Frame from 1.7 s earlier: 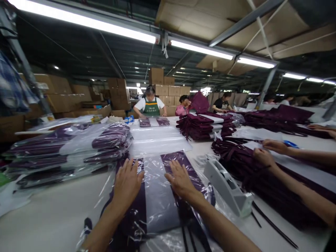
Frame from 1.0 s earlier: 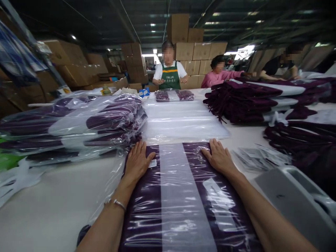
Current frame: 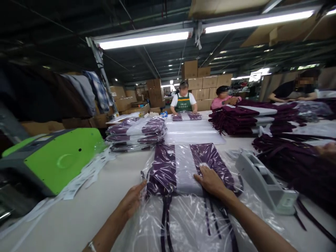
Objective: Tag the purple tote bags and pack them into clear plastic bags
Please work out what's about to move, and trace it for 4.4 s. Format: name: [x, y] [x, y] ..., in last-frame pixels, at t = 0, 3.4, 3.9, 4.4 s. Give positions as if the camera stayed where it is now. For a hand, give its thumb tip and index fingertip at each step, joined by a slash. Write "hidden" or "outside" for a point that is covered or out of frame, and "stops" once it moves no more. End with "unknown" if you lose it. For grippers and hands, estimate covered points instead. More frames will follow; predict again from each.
clear plastic bag: [186, 200] [190, 205] [192, 214] [194, 225]
left hand: [148, 179]/[149, 184] [148, 200]/[151, 181] [116, 228]/[116, 234] outside
right hand: [195, 174]/[200, 166] [243, 203]/[252, 214] unknown

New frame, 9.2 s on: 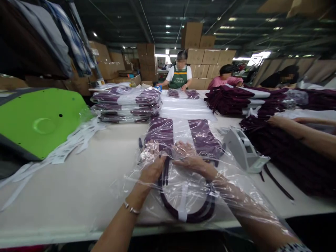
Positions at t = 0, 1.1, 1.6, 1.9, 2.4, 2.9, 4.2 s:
clear plastic bag: [184, 172] [187, 174] [187, 175] [188, 175] [188, 172] [186, 171] [192, 171]
left hand: [165, 155]/[159, 144] [94, 213]/[119, 189] [95, 247]/[109, 228] [73, 235]/[82, 224] [123, 199]/[115, 210] [129, 187]/[131, 187] [157, 159]/[158, 154]
right hand: [175, 160]/[174, 147] [228, 175]/[232, 157] unknown

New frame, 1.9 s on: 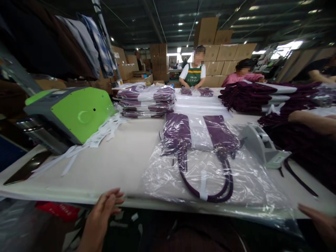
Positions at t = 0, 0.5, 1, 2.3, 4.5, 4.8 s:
left hand: [114, 196]/[117, 193] [147, 177]/[141, 185] [158, 163]/[157, 166] [175, 147]/[176, 144] [171, 136]/[170, 151] [168, 143]/[163, 149]

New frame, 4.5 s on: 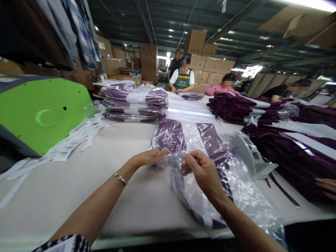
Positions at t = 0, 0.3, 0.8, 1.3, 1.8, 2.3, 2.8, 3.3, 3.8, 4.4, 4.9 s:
clear plastic bag: [202, 175] [202, 172] [200, 168] [201, 171] [198, 167] [199, 170] [203, 173] [198, 170] [195, 159] [193, 156] [195, 156]
left hand: [170, 148]/[167, 165] [163, 154]/[157, 161] [177, 153]/[175, 151] [183, 153]/[180, 155] [183, 153]/[179, 156] [184, 153]/[179, 156] [184, 153]/[182, 156] [183, 153]/[181, 155] [180, 154]/[181, 154] [179, 153]/[181, 153] [181, 151]/[180, 151]
right hand: [185, 155]/[186, 160] [190, 153]/[192, 159] [192, 155]/[193, 159] [201, 154]/[202, 156] [276, 158]/[273, 162] [284, 157]/[286, 162] [273, 178]/[283, 185] [188, 155]/[192, 158] [190, 156]/[196, 151] [185, 154]/[194, 140] [195, 153]/[202, 139]

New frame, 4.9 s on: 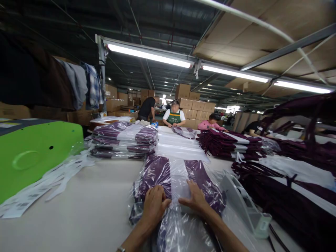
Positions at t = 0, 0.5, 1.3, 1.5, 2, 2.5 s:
purple tote bag with white band: [179, 184] [180, 188] [177, 195] stops
clear plastic bag: [181, 204] [179, 207] [172, 233] [175, 241] [177, 239] outside
left hand: [164, 198]/[164, 198] [141, 189]/[136, 185] [148, 175]/[148, 167] [168, 225]/[173, 216] outside/[221, 247] outside
right hand: [182, 200]/[189, 181] [209, 192]/[212, 189] [219, 247]/[218, 245] outside outside outside

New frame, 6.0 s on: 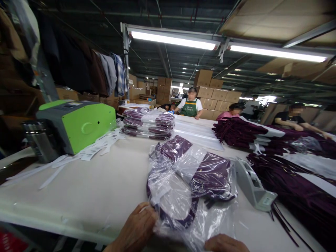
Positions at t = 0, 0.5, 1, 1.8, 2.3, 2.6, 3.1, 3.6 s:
clear plastic bag: [189, 188] [188, 193] [187, 186] [184, 175] [184, 178] stops
left hand: [152, 221]/[160, 219] [156, 220]/[155, 225] [148, 221]/[152, 222] [149, 210]/[148, 215] [155, 196]/[154, 194] [177, 168]/[177, 167] [179, 168]/[180, 169] [175, 167]/[177, 169]

